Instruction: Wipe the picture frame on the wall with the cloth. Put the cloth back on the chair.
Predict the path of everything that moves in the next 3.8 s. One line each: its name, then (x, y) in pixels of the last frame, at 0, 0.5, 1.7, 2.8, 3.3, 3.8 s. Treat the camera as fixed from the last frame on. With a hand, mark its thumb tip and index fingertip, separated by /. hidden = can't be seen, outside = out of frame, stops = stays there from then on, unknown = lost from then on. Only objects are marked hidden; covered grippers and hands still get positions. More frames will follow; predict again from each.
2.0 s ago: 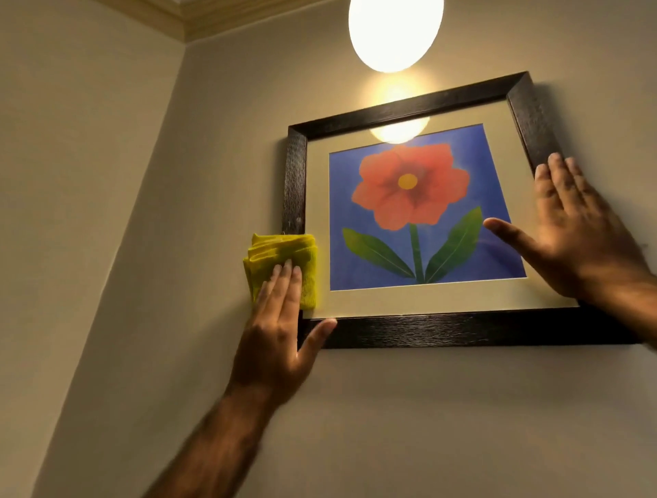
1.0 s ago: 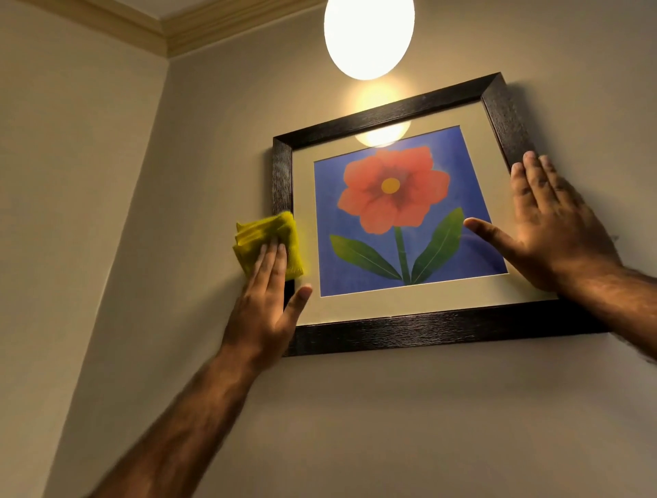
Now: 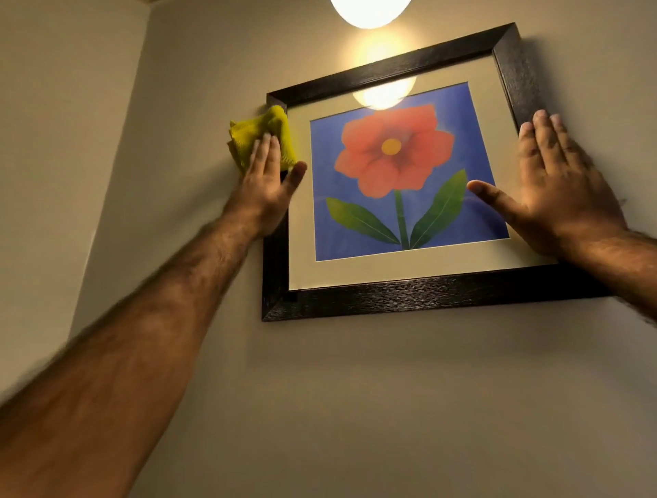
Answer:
folded yellow cloth: (262, 140) (258, 234) (253, 243) outside hidden hidden
left hand: (302, 166)/(271, 140) (298, 267)/(277, 229) (252, 239)/(233, 233) outside unknown
right hand: (477, 182)/(537, 121) (476, 183)/(536, 121) (400, 263)/(407, 191) outside unknown

